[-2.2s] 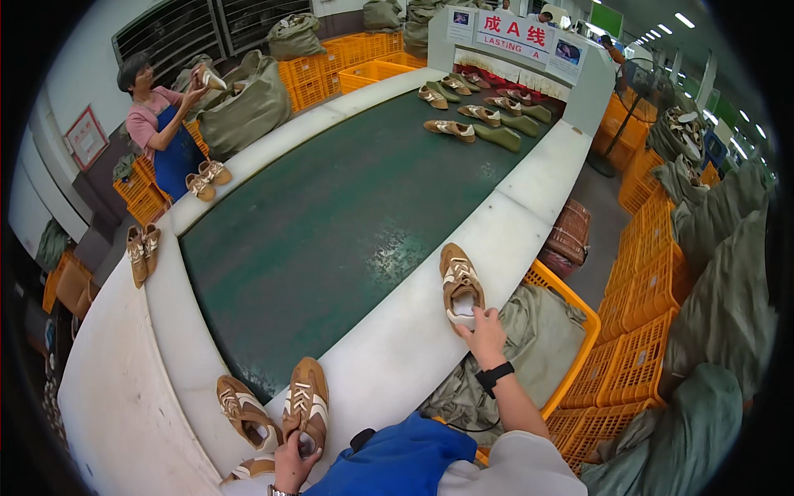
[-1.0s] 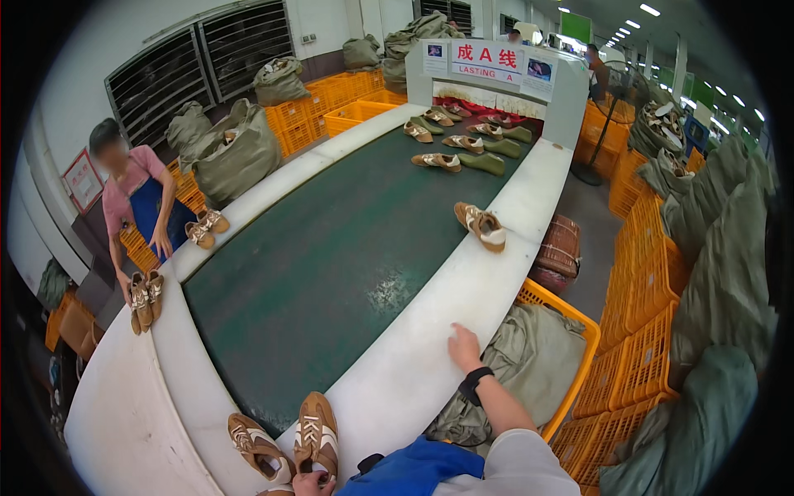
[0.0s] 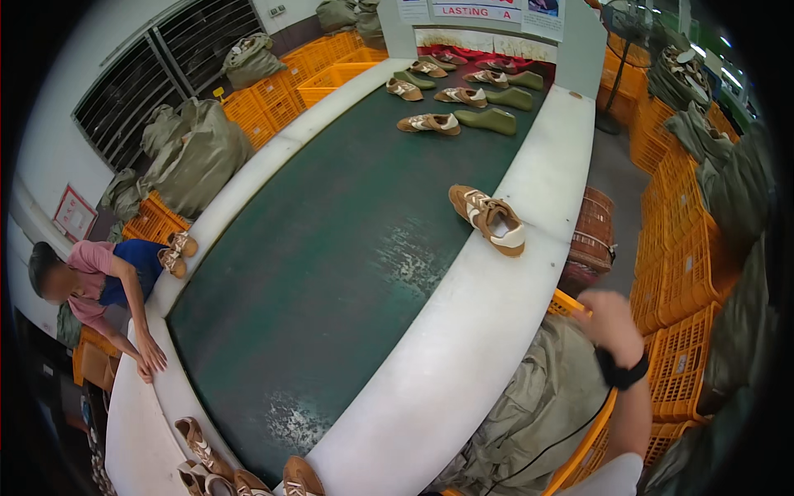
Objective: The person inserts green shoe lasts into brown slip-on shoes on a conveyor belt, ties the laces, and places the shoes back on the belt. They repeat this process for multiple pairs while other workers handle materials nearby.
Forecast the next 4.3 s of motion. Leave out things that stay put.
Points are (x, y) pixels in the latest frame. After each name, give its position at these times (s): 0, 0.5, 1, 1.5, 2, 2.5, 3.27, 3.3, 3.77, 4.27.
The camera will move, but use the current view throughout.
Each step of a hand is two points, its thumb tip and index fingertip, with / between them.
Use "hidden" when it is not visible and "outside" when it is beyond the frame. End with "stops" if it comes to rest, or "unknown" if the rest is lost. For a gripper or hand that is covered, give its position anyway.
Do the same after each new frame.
brown sneaker with white stripes: (488, 219) (498, 213) (528, 199) stops
brown sneaker with white stripes: (301, 479) (297, 471) outside outside (330, 480) (273, 488) (344, 473) (356, 467) (395, 448) (441, 400)
brown sneaker with white stripes: outside outside outside outside outside outside outside outside (370, 473) (370, 474)
brown sneaker with white stripes: hidden hidden hidden outside outside outside outside (330, 495) (348, 488) (337, 495)
brown sneaker with white stripes: hidden hidden hidden outside outside outside outside (296, 495) (316, 491) (302, 495)
brown sneaker with white stripes: hidden hidden hidden outside outside (209, 471) (310, 491) (316, 487) (327, 476) (341, 476)
left hand: outside outside outside outside outside (215, 487)/(197, 473) outside/(309, 491) outside/(317, 487) outside/(326, 492) (223, 440)/(199, 427)
right hand: (579, 312)/(581, 306) (525, 231)/(530, 228) (451, 302)/(444, 293) outside/(318, 488) (347, 484)/(337, 443) (298, 492)/(292, 479) (357, 467)/(349, 447) (368, 460)/(361, 440) (422, 450)/(413, 407) (474, 403)/(455, 388)

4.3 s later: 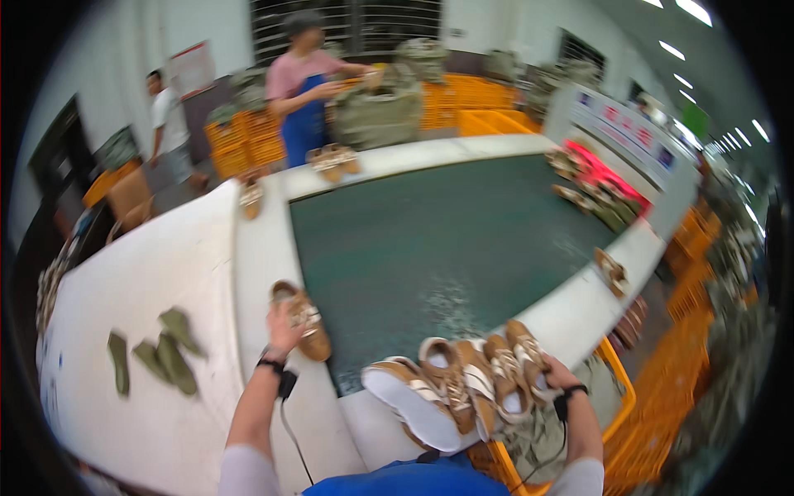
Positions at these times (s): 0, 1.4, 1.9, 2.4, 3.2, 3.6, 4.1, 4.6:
brown sneaker with white stripes: (301, 320) (354, 421) (348, 416) stops
brown sneaker with white stripes: (411, 405) (399, 409) (401, 405) (395, 409) (383, 415) stops
green shoe last: (176, 365) (176, 365) (170, 360) (203, 389) (328, 467) (305, 452) (274, 421) (267, 407)
green shoe last: hidden (133, 407) (133, 407) (133, 407) (133, 407) (133, 407) (133, 407) (142, 376)
green shoe last: hidden hidden hidden hidden hidden (139, 425) (139, 425) (147, 410)
left hand: (306, 327)/(289, 302) (384, 452)/(383, 432) (198, 374)/(184, 372) (231, 412)/(223, 417) (275, 473)/(274, 456) (233, 429)/(240, 433) (181, 407)/(158, 401) (156, 364)/(151, 380)
right hand: (545, 375)/(536, 360) (416, 442)/(419, 410) (429, 427)/(427, 408) (383, 437)/(377, 420) (372, 423)/(353, 418) (345, 434)/(329, 418) (320, 436)/(305, 416) (328, 440)/(317, 420)

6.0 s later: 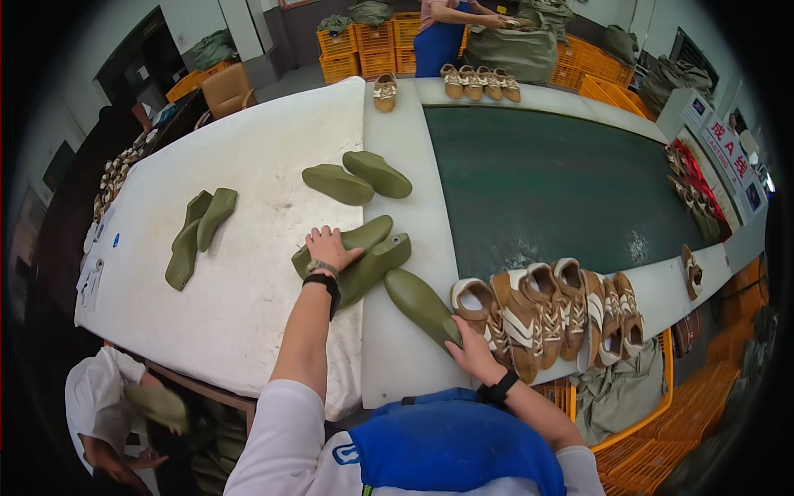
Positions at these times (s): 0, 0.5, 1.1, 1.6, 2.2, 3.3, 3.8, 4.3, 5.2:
brown sneaker with white stripes: (517, 324) (517, 324) (517, 324) (517, 324) (517, 324) (533, 243) (506, 260) (541, 295) (548, 322)
green shoe last: (422, 306) (427, 309) (499, 255) (488, 222) (493, 215) (537, 225) stops
green shoe last: (371, 269) (392, 285) stops
green shoe last: (345, 246) (340, 300) (357, 325) (358, 326) (351, 318) stops
left hand: (358, 252)/(333, 235) (342, 305)/(326, 304) (353, 335)/(341, 342) (352, 340)/(342, 345) (348, 334)/(345, 340) (483, 320)/(464, 273) (464, 269)/(477, 259) (503, 295)/(485, 278) (505, 317)/(515, 299)
right hand: (448, 345)/(454, 317) (443, 348)/(453, 320) (524, 259)/(511, 261) (496, 239)/(500, 216) (485, 243)/(485, 239) (572, 261)/(569, 251) (534, 322)/(538, 282) (535, 321)/(541, 294) (534, 332)/(528, 310)

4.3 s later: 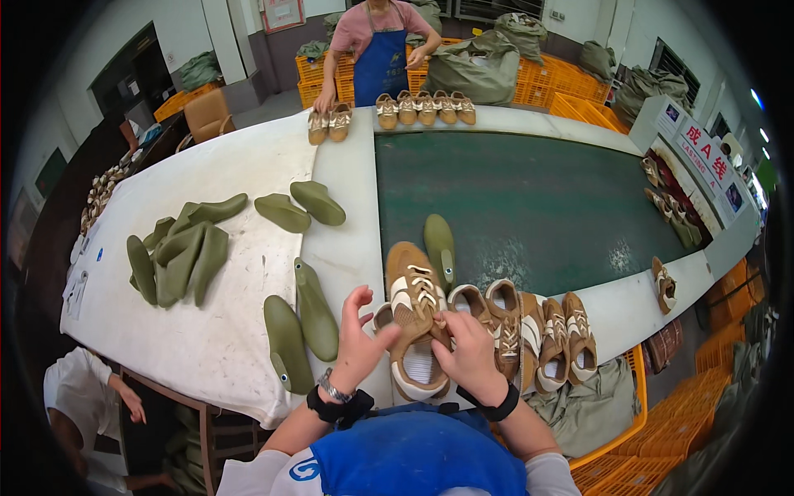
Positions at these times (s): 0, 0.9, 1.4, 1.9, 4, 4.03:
brown sneaker with white stripes: (416, 319) (418, 346) (400, 350) (390, 336) (437, 208) (437, 208)
green shoe last: (315, 310) (315, 310) (315, 310) (315, 310) (341, 265) (340, 268)
left hand: (395, 318)/(380, 301) (398, 340)/(408, 322) (383, 366)/(392, 366) (380, 335)/(385, 318) (348, 273)/(350, 255) (350, 274)/(355, 257)
right hand: (434, 345)/(436, 318) (432, 356)/(423, 333) (433, 359)/(434, 326) (399, 385)/(402, 368) (496, 358)/(491, 340) (496, 359)/(490, 341)

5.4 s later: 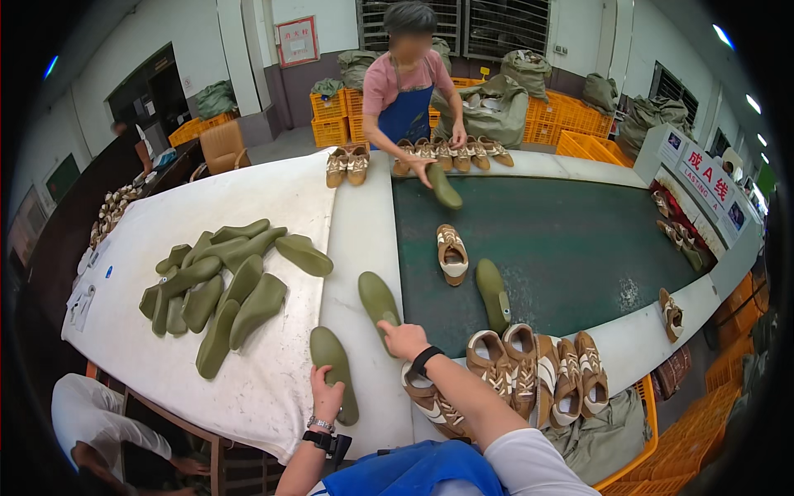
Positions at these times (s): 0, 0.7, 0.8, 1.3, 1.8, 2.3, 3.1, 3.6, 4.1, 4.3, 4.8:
brown sneaker with white stripes: (433, 403) (433, 403) (433, 403) (445, 413) (474, 341) (427, 361) (444, 379) (448, 380) (450, 380) (454, 379) (425, 369)
green shoe last: (381, 310) (422, 307) (424, 307) (452, 308) stops
green shoe last: (333, 373) (351, 367) (350, 367) (355, 357) (366, 377) stops
left hand: (340, 385)/(331, 368) (354, 379)/(346, 363) (353, 378)/(345, 363) (345, 373)/(338, 355) (378, 365)/(379, 342) (373, 334)/(377, 324) (422, 375)/(416, 356) (420, 382)/(421, 357) (422, 383)/(436, 369) (426, 386)/(435, 389) (403, 368)/(410, 354)
right hand: (389, 336)/(380, 324) (420, 345)/(417, 338) (418, 348)/(413, 333) (410, 376)/(410, 375) (474, 343)/(476, 328) (482, 360)/(503, 327) (449, 385)/(448, 358) (447, 390)/(441, 390) (451, 384)/(451, 360) (460, 377)/(472, 345) (434, 411)/(435, 394)

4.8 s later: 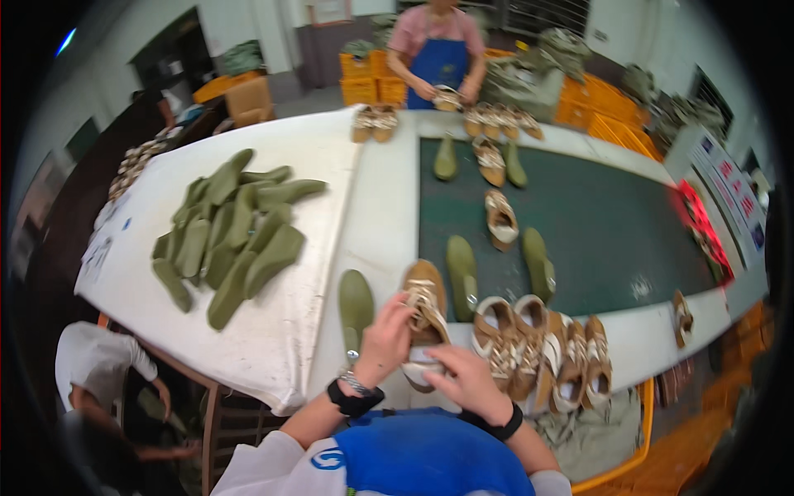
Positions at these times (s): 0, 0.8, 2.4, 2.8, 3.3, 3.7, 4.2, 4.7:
brown sneaker with white stripes: (424, 322) (432, 338) (441, 212) stops
green shoe last: (356, 312) (360, 316) (368, 311) (369, 312) (369, 314) (381, 333) stops
pair of brown sneakers: (373, 123) (373, 123) (373, 123) (373, 123) (373, 123) (369, 238) (369, 264) (424, 271)
left hand: (406, 323)/(414, 309) (367, 333)/(356, 313) (370, 337)/(361, 316) unknown
right hand: (431, 372)/(434, 354) (429, 392)/(436, 384) (467, 276)/(473, 259) (465, 284)/(463, 268) (432, 310)/(421, 291) (390, 368)/(377, 339) (419, 397)/(416, 378) (492, 371)/(495, 354)

